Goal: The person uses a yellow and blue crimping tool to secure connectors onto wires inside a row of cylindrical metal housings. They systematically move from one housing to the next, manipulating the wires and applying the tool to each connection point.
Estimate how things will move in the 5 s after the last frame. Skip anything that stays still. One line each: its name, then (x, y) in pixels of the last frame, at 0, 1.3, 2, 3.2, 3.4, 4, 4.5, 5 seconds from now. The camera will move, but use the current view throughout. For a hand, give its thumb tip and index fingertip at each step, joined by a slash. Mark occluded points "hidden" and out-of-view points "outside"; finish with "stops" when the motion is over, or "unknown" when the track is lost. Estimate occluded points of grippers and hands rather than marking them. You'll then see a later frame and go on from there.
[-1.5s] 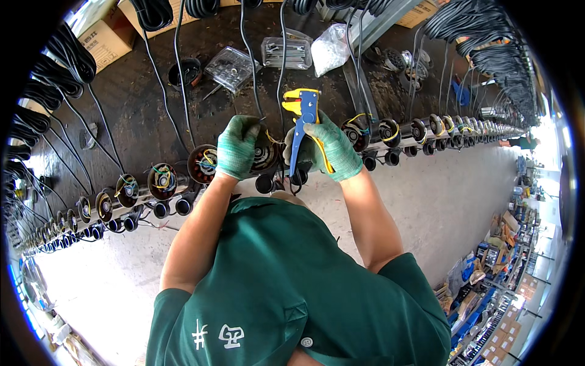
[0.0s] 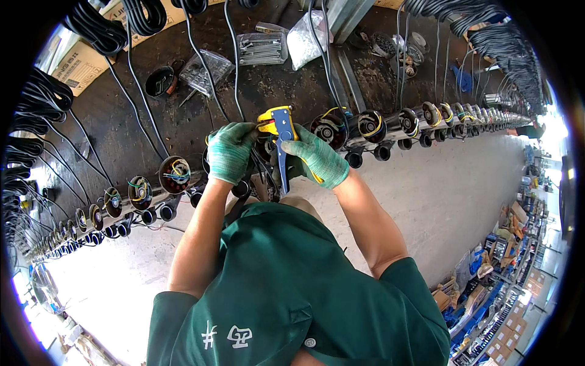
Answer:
yellow and blue crimping tool: (284, 137) (333, 117) (301, 123) (331, 127) (336, 128) (332, 131) (322, 131) (318, 129)
left hand: (251, 134)/(251, 126) (267, 146)/(281, 133) (272, 125)/(269, 118) (243, 135)/(244, 120) (250, 150)/(248, 138) (289, 126)/(285, 120) stops
right hand: (283, 144)/(271, 130) (329, 124)/(318, 106) (299, 135)/(287, 115) (328, 132)/(318, 117) (333, 133)/(322, 118) (328, 142)/(321, 119) (318, 142)/(308, 115) (319, 138)/(308, 125)

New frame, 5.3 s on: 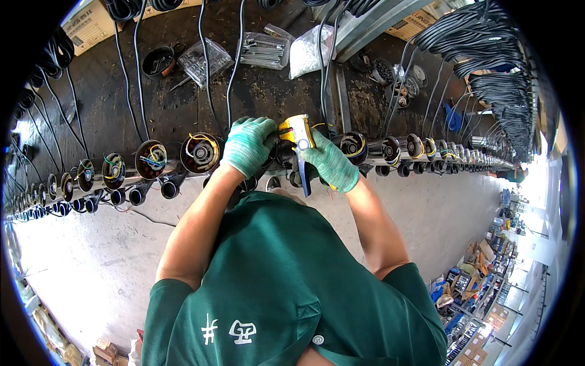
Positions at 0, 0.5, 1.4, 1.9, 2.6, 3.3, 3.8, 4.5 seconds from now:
yellow and blue crimping tool: (303, 143) (303, 135) (380, 151) (366, 158) (354, 143) (338, 130) (336, 132) (357, 127)
left hand: (274, 137)/(273, 130) (274, 134)/(271, 129) (300, 132)/(303, 118) (298, 140)/(300, 131) (305, 140)/(308, 134) (305, 121)/(300, 117) (312, 124)/(306, 121) (310, 122)/(306, 120)
right hand: (300, 149)/(293, 134) (298, 142)/(291, 133) (377, 156)/(372, 142) (363, 166)/(358, 147) (347, 154)/(354, 127) (333, 137)/(327, 116) (331, 138)/(329, 119) (356, 132)/(349, 116)

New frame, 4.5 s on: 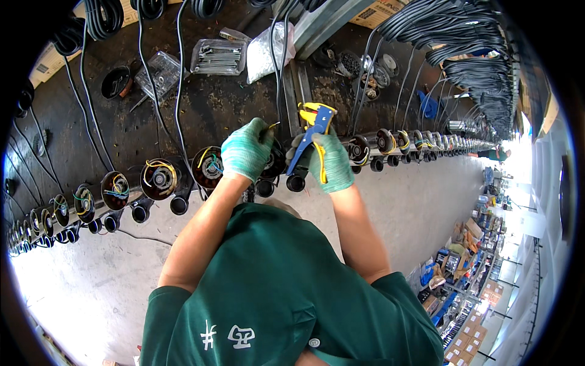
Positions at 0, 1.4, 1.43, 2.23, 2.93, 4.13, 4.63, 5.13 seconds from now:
yellow and blue crimping tool: (317, 131) (315, 145) (314, 146) (309, 144) (289, 136) (307, 151) (308, 142) (366, 129)
left hand: (268, 131)/(263, 129) (274, 148)/(275, 139) (274, 147)/(274, 139) (279, 146)/(275, 139) (277, 141)/(271, 138) (277, 146)/(274, 141) (273, 145)/(270, 138) (284, 143)/(283, 132)
right hand: (316, 137)/(308, 119) (314, 155)/(302, 128) (313, 156)/(301, 129) (310, 148)/(292, 136) (282, 153)/(288, 119) (308, 161)/(293, 149) (310, 149)/(296, 141) (367, 134)/(354, 118)

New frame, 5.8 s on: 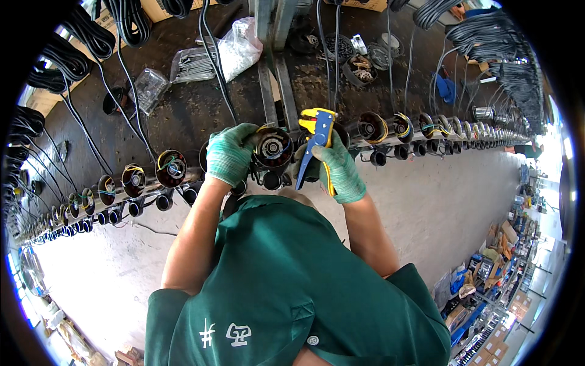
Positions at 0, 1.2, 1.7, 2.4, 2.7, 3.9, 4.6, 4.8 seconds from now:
yellow and blue crimping tool: (320, 139) (281, 130) (293, 125) (282, 140) (283, 141) (336, 136) (283, 138) (283, 138)
left hand: (257, 138)/(254, 129) (249, 135)/(249, 125) (253, 136)/(247, 130) (255, 144)/(251, 136) (257, 147)/(253, 138) (276, 155)/(278, 144) (254, 137)/(255, 128) (254, 137)/(254, 129)
right hand: (316, 149)/(308, 126) (276, 139)/(267, 129) (289, 133)/(282, 111) (282, 148)/(269, 134) (284, 147)/(270, 137) (329, 144)/(325, 125) (283, 146)/(268, 133) (281, 145)/(269, 134)

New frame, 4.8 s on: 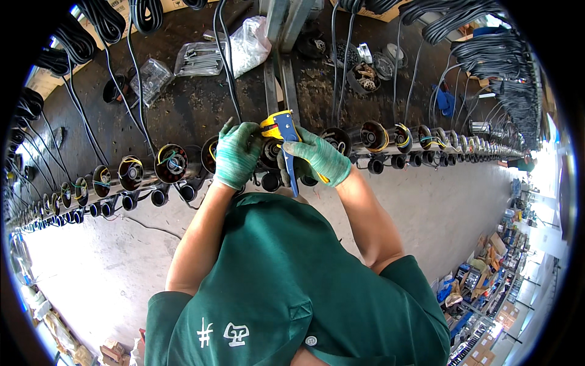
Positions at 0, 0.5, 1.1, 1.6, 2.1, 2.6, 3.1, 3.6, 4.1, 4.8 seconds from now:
yellow and blue crimping tool: (288, 140) (304, 118) (395, 138) (390, 152) (385, 162) (376, 163) (347, 157) (340, 156) (339, 134) (366, 148)
left hand: (257, 137)/(259, 129) (257, 134)/(257, 127) (313, 149)/(316, 138) (341, 157)/(333, 143) (335, 150)/(329, 141) (334, 152)/(331, 145) (310, 150)/(312, 145) (300, 151)/(302, 143) (301, 143)/(300, 137) (322, 155)/(318, 143)
right hand: (287, 147)/(273, 136) (299, 124)/(294, 102) (396, 140)/(384, 130) (389, 156)/(379, 144) (382, 166)/(377, 150) (371, 166)/(370, 150) (348, 167)/(334, 141) (341, 165)/(322, 148) (342, 142)/(325, 119) (364, 158)/(357, 131)

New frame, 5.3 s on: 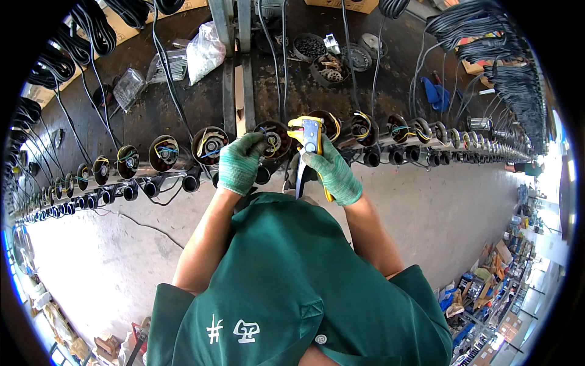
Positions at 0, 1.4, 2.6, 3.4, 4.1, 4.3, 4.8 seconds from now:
yellow and blue crimping tool: (310, 145) (289, 148) (283, 143) (280, 143) (319, 109) (327, 126) (308, 147)
left hand: (263, 145)/(264, 138) (255, 151)/(260, 142) (250, 148)/(253, 141) (249, 149)/(252, 140) (250, 139)/(250, 126) (268, 150)/(267, 139) (267, 150)/(268, 141)
right hand: (304, 156)/(299, 129) (293, 157)/(277, 139) (283, 150)/(268, 135) (277, 150)/(264, 132) (313, 118)/(305, 98) (320, 135)/(313, 113) (305, 159)/(296, 131)

